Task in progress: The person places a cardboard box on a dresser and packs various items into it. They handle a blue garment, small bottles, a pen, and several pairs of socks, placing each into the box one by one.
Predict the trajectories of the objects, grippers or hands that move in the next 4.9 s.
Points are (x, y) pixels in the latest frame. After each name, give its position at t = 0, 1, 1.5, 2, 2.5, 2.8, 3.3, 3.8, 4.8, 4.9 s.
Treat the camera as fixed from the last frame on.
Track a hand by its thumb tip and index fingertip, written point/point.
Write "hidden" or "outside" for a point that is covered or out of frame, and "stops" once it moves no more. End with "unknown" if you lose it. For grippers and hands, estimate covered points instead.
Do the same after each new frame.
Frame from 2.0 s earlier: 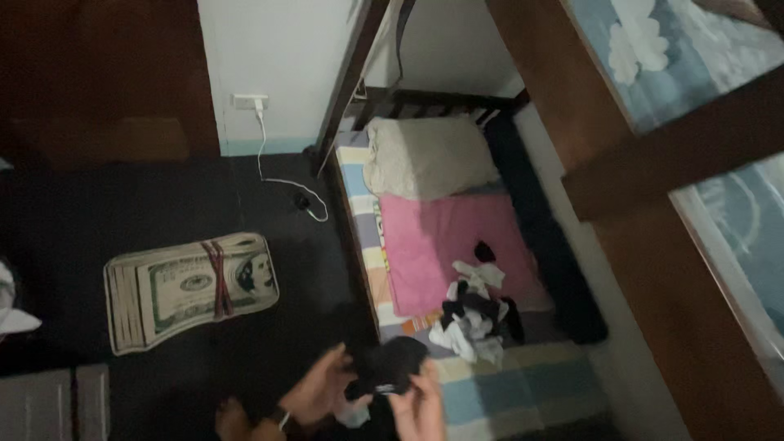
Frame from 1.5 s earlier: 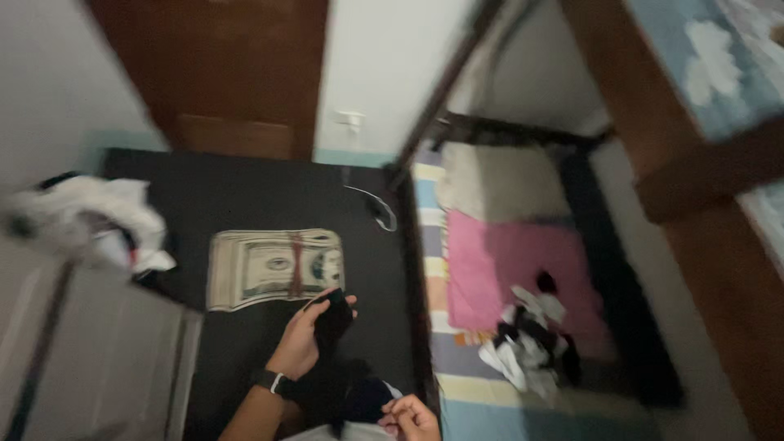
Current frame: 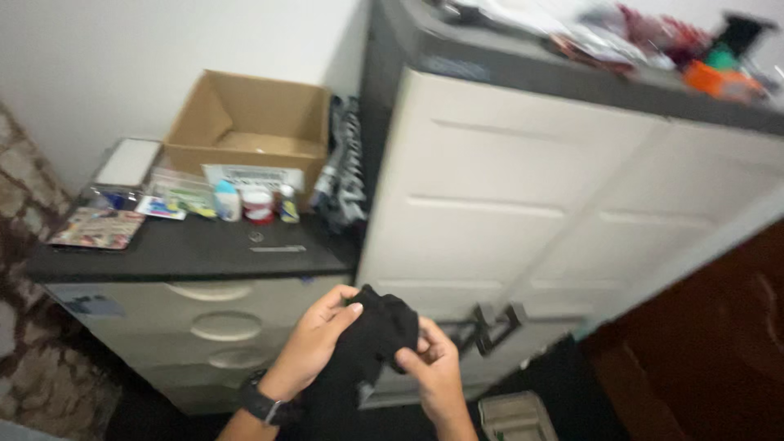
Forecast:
black sock: (368, 341) (281, 125) hidden hidden hidden hidden hidden hidden hidden hidden
left hand: (358, 310)/(367, 305) (289, 85)/(288, 76) (297, 146)/(312, 143) (443, 435)/outside outside outside outside outside outside outside
right hand: (405, 356)/(407, 325) (338, 110)/(341, 107) (369, 243)/(361, 233) outside outside outside outside outside outside outside

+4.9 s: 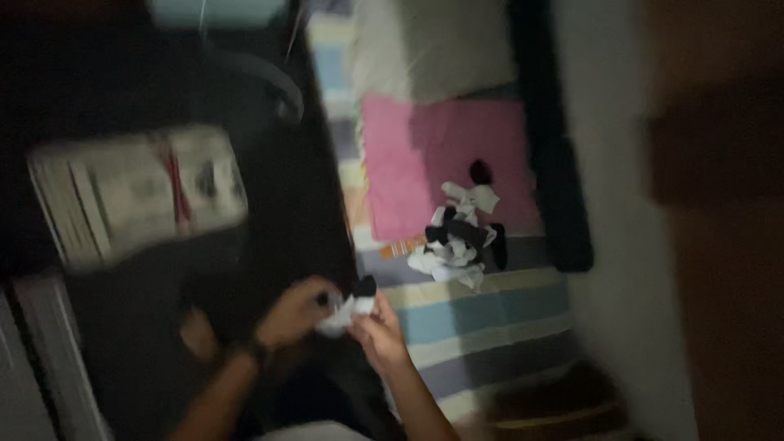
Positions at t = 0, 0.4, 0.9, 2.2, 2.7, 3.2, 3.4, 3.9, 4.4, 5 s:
white sock with grey sole and black toe: (347, 307) (349, 396) outside hidden hidden hidden hidden hidden hidden hidden
white sock with black logo: hidden hidden hidden hidden hidden hidden hidden hidden (445, 232) (411, 235)
left hand: (331, 320)/(339, 303) (312, 348)/(314, 350) outside/(218, 438) unknown
right hand: (359, 320)/(364, 297) (406, 356)/(403, 343) (394, 419)/(393, 404) unknown

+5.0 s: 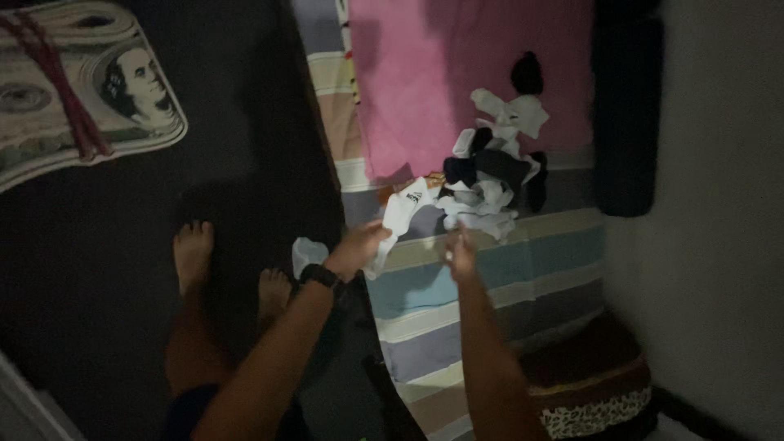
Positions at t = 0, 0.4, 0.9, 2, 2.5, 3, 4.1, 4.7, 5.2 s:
white sock with black logo: (398, 218) (356, 234) (252, 411) hidden hidden hidden hidden hidden hidden
plain white sock: hidden (455, 230) (359, 387) hidden hidden hidden hidden hidden hidden
left hand: (387, 234)/(394, 229) (358, 244)/(367, 238) (251, 404)/(292, 370) unknown
right hand: (450, 233)/(455, 219) (451, 239)/(462, 237) outside/(379, 414) unknown

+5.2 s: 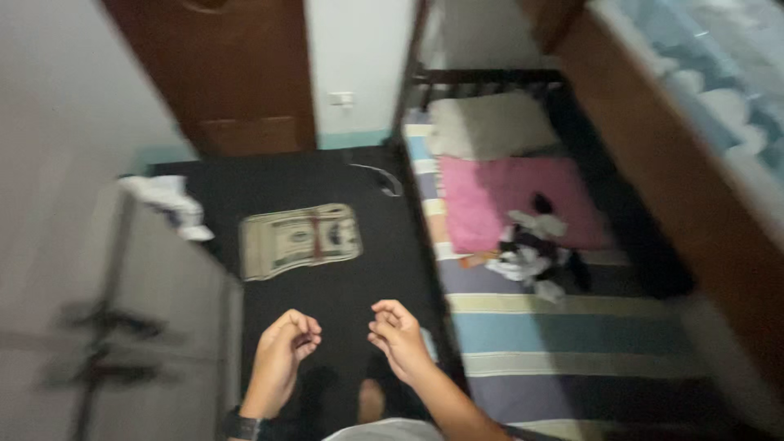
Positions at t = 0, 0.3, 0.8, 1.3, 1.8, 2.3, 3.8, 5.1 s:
white ankle sock with grey sole: hidden hidden hidden hidden hidden (490, 210) (383, 162) (171, 304)
dark grey sock: hidden (525, 244) (525, 244) (525, 244) (510, 240) (501, 240) (435, 189) (248, 233)
left hand: (299, 322)/(306, 331) (373, 289)/(367, 292) (379, 214)/(385, 217) (382, 207)/(386, 206) (385, 232)/(389, 233) (433, 212)/(439, 220) (372, 141)/(393, 144) (152, 302)/(147, 290)
right hand: (375, 326)/(378, 317) (448, 279)/(446, 281) (473, 245)/(471, 247) (495, 242)/(506, 236) (501, 230)/(506, 229) (487, 226)/(492, 224) (458, 172)/(438, 161) (243, 206)/(229, 209)

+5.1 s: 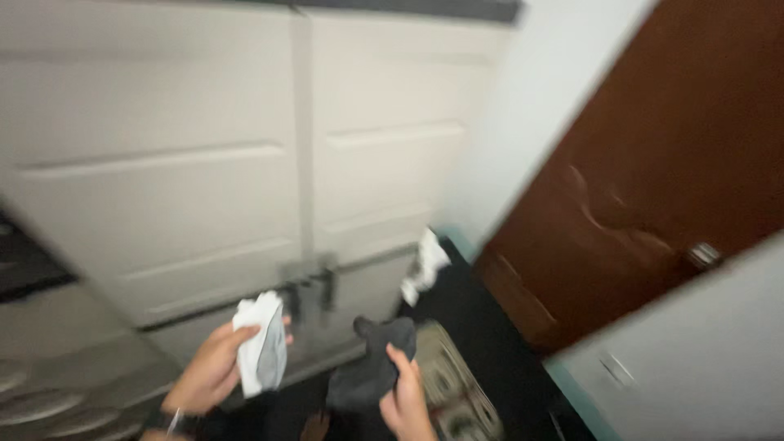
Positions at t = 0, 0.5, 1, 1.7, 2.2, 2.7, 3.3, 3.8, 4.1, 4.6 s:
white ankle sock with grey sole: (261, 343) outside outside outside stops
dark grey sock: (371, 365) (117, 361) outside outside stops
left hand: (258, 327)/(277, 311) outside outside outside (231, 427)/(224, 439) outside outside outside outside outside
right hand: (394, 347)/(387, 333) (112, 334)/(103, 322) outside outside outside outside outside outside outside outside

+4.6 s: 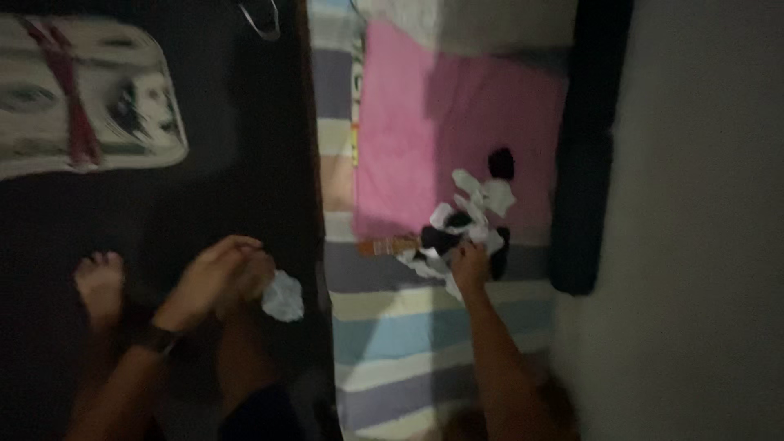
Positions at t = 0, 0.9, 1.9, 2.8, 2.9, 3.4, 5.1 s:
black sock with white logo: (440, 239) (457, 261) outside outside outside hidden hidden
grey and white sock with black heel: hidden (509, 300) outside outside outside hidden hidden
left hand: (243, 250)/(261, 249) (314, 281)/(327, 295) unknown
right hand: (455, 249)/(461, 250) (474, 342)/(473, 356) outside outside unknown

